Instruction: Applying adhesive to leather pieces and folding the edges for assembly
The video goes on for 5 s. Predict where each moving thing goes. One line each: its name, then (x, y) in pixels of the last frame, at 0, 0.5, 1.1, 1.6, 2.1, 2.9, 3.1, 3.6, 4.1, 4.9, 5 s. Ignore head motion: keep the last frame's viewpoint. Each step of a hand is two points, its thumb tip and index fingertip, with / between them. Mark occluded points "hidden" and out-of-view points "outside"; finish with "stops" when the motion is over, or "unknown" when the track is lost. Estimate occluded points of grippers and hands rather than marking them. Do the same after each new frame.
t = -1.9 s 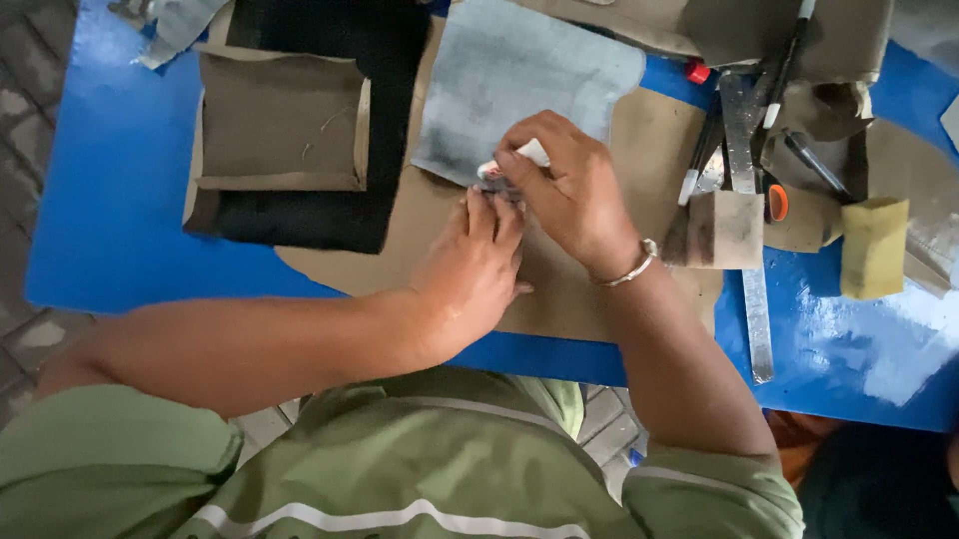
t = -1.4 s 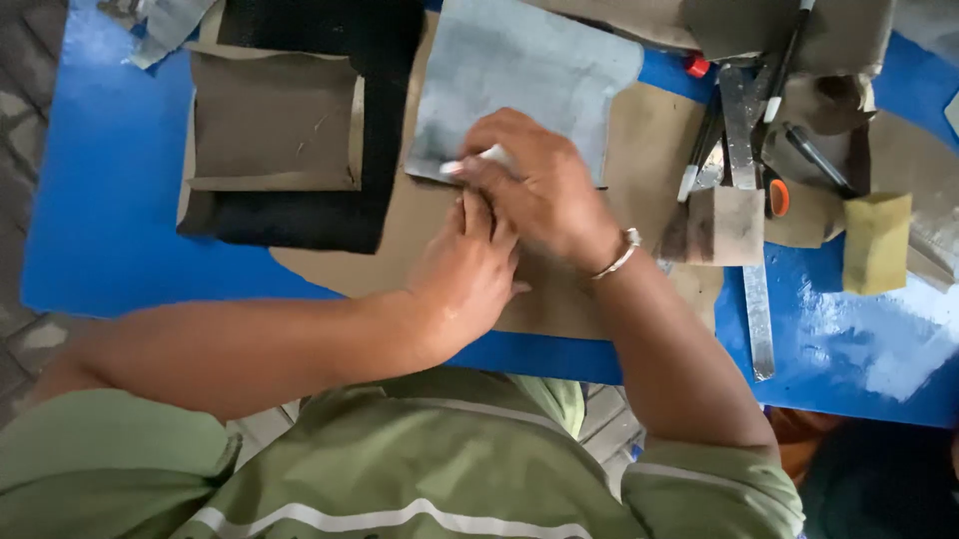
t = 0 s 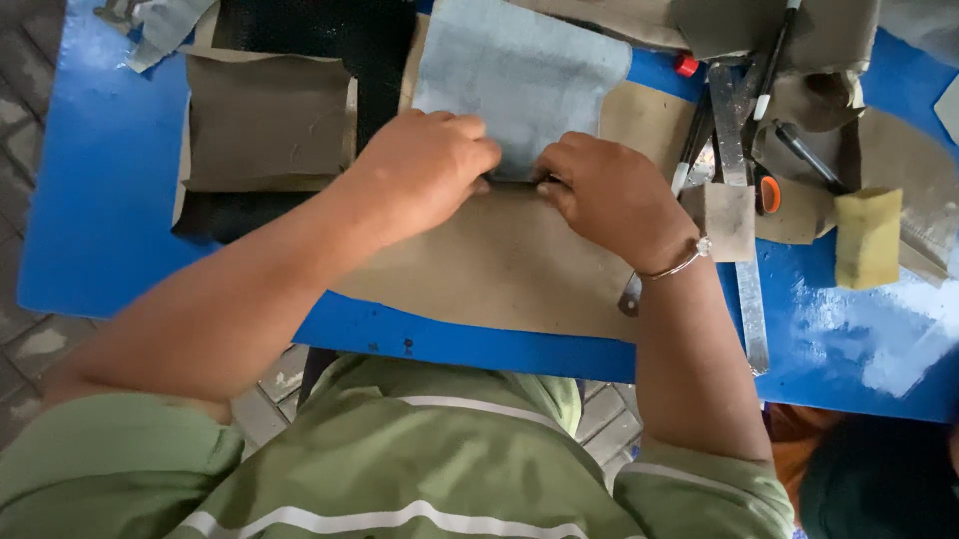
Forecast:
left hand: (479, 183)/(469, 178) (458, 164)/(464, 169) (434, 161)/(441, 178) (448, 148)/(457, 162) (469, 153)/(466, 170) (481, 163)/(480, 161) (486, 176)/(477, 165) (487, 175)/(462, 170) (487, 175)/(466, 170) (475, 161)/(475, 172) (468, 150)/(465, 167)
right hand: (547, 190)/(547, 182) (557, 184)/(536, 172) (534, 200)/(545, 175) (545, 171)/(556, 171) (539, 183)/(543, 164) (542, 183)/(541, 168) (538, 189)/(547, 174) (536, 195)/(545, 177) (534, 192)/(535, 176) (536, 185)/(544, 171) (544, 178)/(551, 177)

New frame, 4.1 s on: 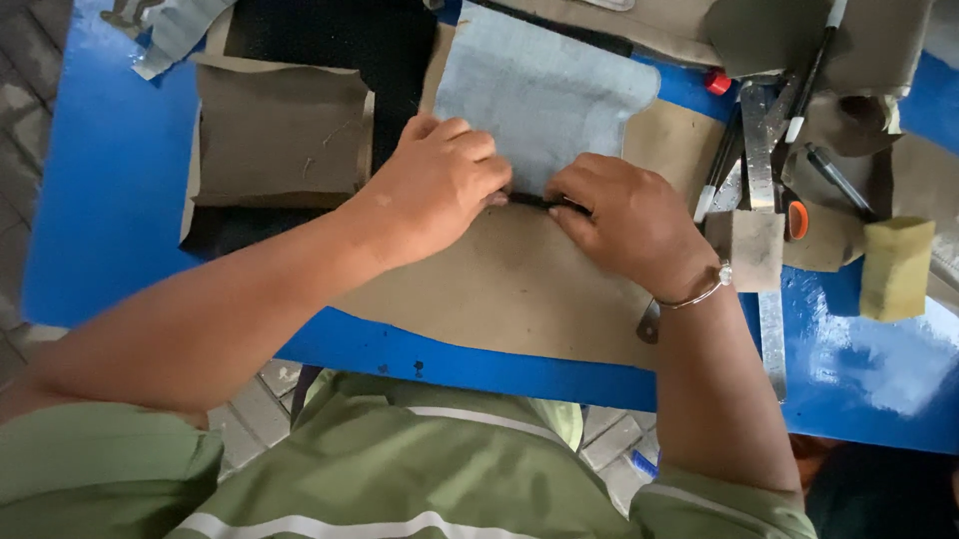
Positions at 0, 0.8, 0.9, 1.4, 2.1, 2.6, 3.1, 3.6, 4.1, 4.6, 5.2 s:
light blue-grey leather piece with black edge: (536, 108) (539, 105) (540, 104) (542, 106) (541, 110) (538, 110) (533, 105) (529, 117) (517, 108) (529, 99) (523, 116)
small white glue tube: hidden hidden hidden hidden hidden hidden hidden (643, 139) (546, 144) (449, 125) (586, 162)
left hand: (504, 194)/(482, 189) (492, 181)/(492, 192) (486, 170)/(482, 187) (475, 168)/(479, 184) (465, 167)/(466, 199) (488, 173)/(483, 186) (544, 258)/(535, 185) (538, 276)/(543, 190) (523, 257)/(516, 198) (522, 264)/(516, 197) (543, 283)/(532, 194)
right hand: (552, 214)/(555, 199) (555, 208)/(564, 194) (564, 201)/(571, 200) (565, 189)/(568, 202) (560, 199)/(568, 200) (569, 196)/(558, 191) (561, 200)/(565, 188) (626, 124)/(608, 95) (522, 135)/(520, 130) (420, 123)/(423, 125) (557, 158)/(559, 150)

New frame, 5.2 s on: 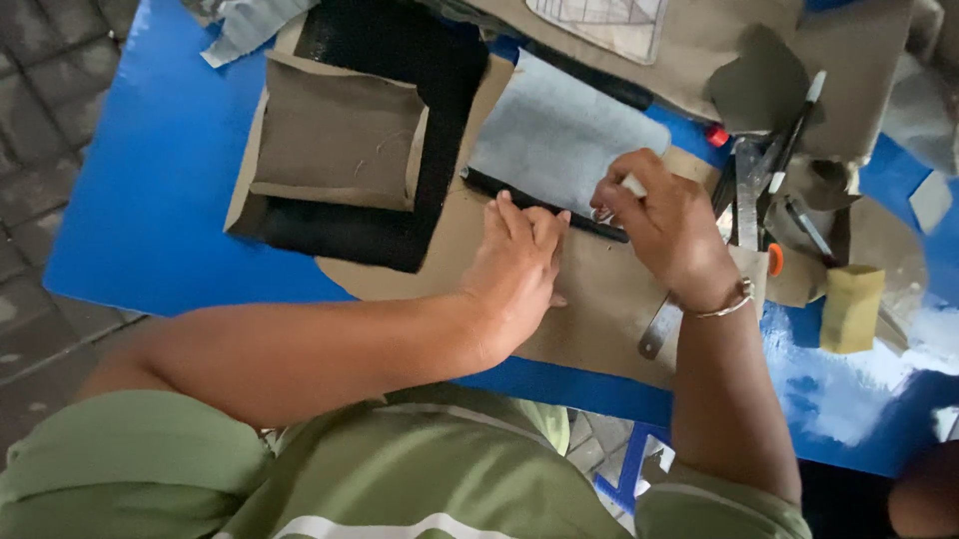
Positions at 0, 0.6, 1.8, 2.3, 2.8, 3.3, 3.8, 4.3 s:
light blue-grey leather piece with black edge: (562, 144) (569, 135) (579, 141) (578, 147) stops
small white glue tube: (626, 190) (600, 189) hidden hidden hidden hidden hidden hidden
left hand: (562, 296)/(563, 214) (560, 300)/(566, 217) (533, 203)/(528, 206) (523, 223)/(520, 213) (529, 228)/(524, 221) (532, 224)/(520, 212) (531, 205)/(513, 211) (499, 203)/(500, 221)
right hand: (601, 184)/(602, 177) (571, 186)/(569, 176) (601, 236)/(603, 223) (592, 253)/(610, 246) (585, 256)/(598, 242) (590, 248)/(603, 243) (586, 242)/(606, 255) (597, 236)/(595, 237)

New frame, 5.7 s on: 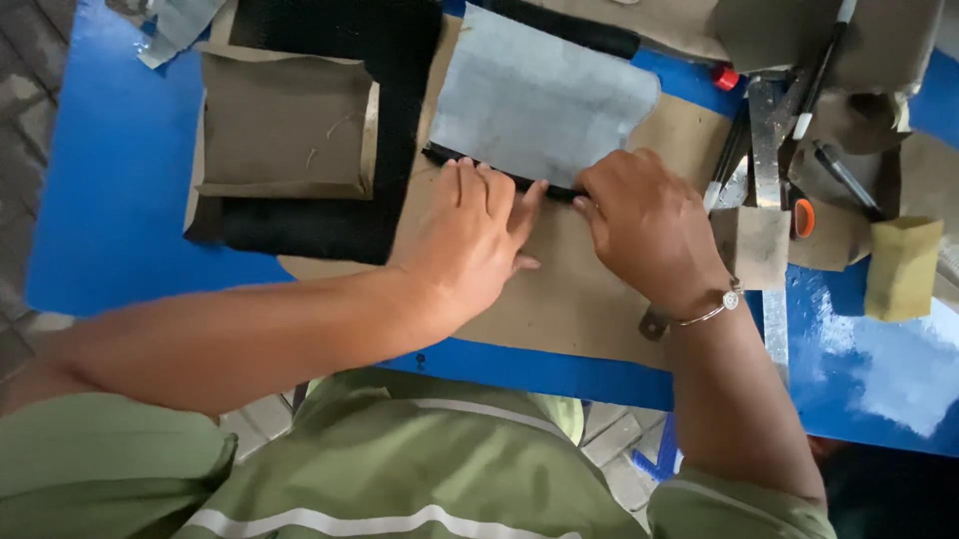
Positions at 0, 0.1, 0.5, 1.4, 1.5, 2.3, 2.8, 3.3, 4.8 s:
small white glue tube: hidden hidden (554, 117) (563, 141) (592, 157) hidden hidden hidden hidden
left hand: (532, 264)/(543, 182) (531, 261)/(541, 176) (524, 262)/(513, 177) (530, 275)/(519, 188) (526, 269)/(514, 186) (481, 180)/(483, 186) (477, 173)/(466, 192) (470, 165)/(502, 155) (495, 208)/(503, 216)
right hand: (582, 198)/(588, 196) (593, 194)/(583, 158) (538, 116)/(516, 93) (530, 148)/(537, 124) (568, 157)/(570, 140) (563, 209)/(574, 195) (560, 212)/(570, 199) (562, 197)/(557, 185) (588, 175)/(562, 178)

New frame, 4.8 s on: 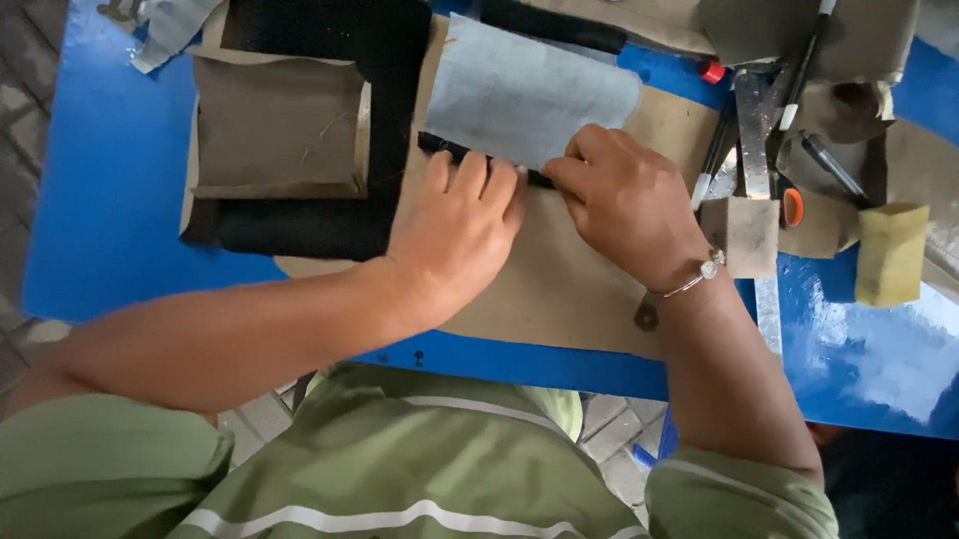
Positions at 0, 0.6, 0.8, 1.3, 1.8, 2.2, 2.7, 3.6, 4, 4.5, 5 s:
light blue-grey leather piece with black edge: (527, 102) (525, 106) (523, 103) (530, 96) (531, 99) (520, 107) (532, 96) (531, 104) (534, 106) (523, 66) (542, 78)
small white glue tube: hidden (620, 132) (590, 139) (450, 109) (460, 113) (629, 162) (451, 106) hidden hidden hidden hidden
left hand: (487, 204)/(495, 212) (524, 247)/(522, 177) (526, 252)/(518, 178) (515, 241)/(504, 200) (509, 244)/(501, 199) (520, 261)/(512, 183) (512, 238)/(502, 207) (485, 168)/(490, 169) (486, 162)/(482, 182) (452, 166)/(478, 184) (480, 171)/(504, 162)
right hand: (578, 170)/(553, 173) (603, 130)/(599, 115) (574, 138)/(572, 124) (423, 109)/(429, 97) (432, 120)/(436, 102) (606, 159)/(612, 146) (434, 120)/(436, 103) (570, 204)/(566, 168) (610, 142)/(615, 146) (591, 108)/(571, 68) (669, 106)/(665, 32)

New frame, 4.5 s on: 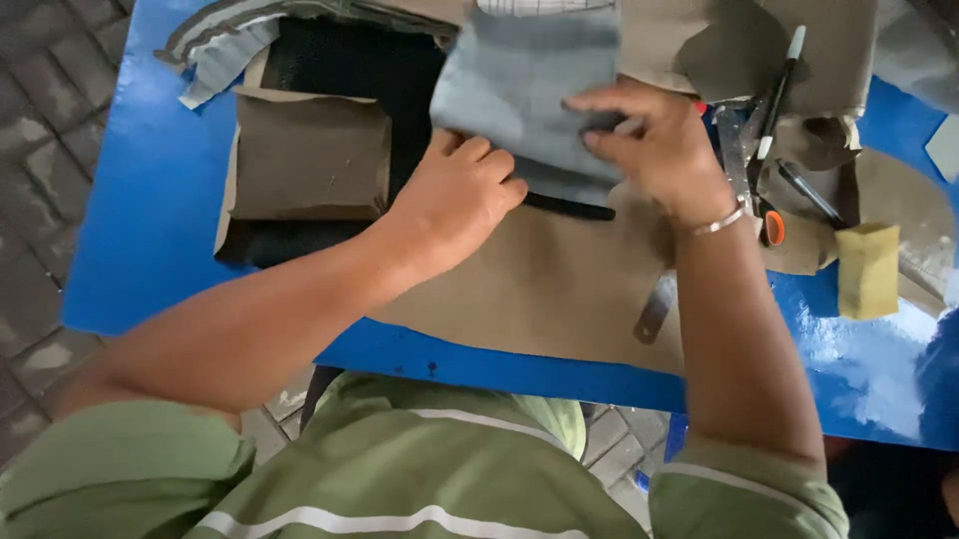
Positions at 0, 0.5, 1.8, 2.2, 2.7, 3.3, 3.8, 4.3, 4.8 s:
small white glue tube: hidden hidden (612, 167) (584, 166) (481, 132) hidden hidden hidden hidden
left hand: (463, 189)/(487, 205) (488, 193)/(510, 186) (522, 269)/(534, 206) (530, 270)/(531, 203) (512, 260)/(520, 220) (509, 210)/(504, 199) (484, 194)/(485, 207) (486, 183)/(485, 200) (509, 182)/(522, 178)
right hand: (588, 137)/(569, 103) (656, 136)/(650, 73) (603, 177)/(592, 141) (568, 170)/(564, 154) (467, 136)/(463, 132) (594, 191)/(589, 186) (566, 223)/(577, 217) (566, 204)/(577, 214) (580, 185)/(581, 206)

